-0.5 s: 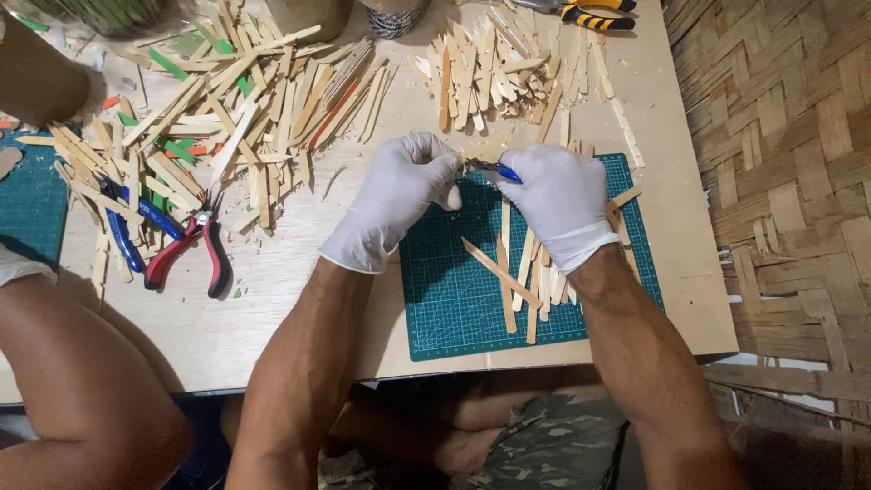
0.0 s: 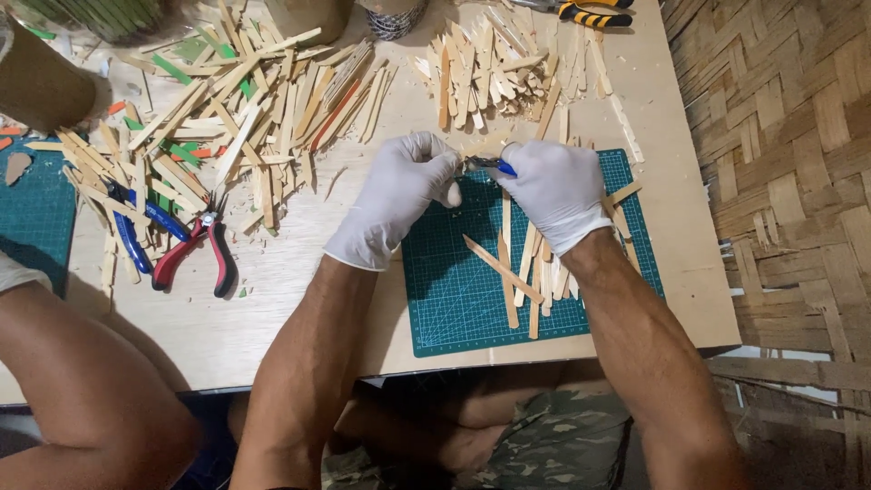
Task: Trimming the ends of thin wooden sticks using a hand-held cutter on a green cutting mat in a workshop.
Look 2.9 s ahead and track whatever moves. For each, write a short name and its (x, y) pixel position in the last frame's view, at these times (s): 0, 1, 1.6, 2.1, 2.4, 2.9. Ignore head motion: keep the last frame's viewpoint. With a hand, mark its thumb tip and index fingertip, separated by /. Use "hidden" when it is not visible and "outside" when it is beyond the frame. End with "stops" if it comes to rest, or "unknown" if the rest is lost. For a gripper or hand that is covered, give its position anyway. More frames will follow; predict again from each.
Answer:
blue-handled cutter: (495, 165) (557, 122) (592, 108) (546, 124) (557, 119) (525, 138)
thin wooden stick: (460, 162) (490, 154) (495, 109) (456, 132) (463, 120) (433, 134)
left hand: (453, 166)/(461, 169) (465, 162)/(471, 166) (430, 119)/(440, 116) (475, 146)/(464, 130) (494, 168)/(484, 163) (453, 136)/(455, 151)
right hand: (494, 168)/(513, 169) (509, 130)/(523, 129) (551, 98)/(557, 108) (503, 115)/(512, 122) (516, 109)/(525, 115) (483, 130)/(489, 134)

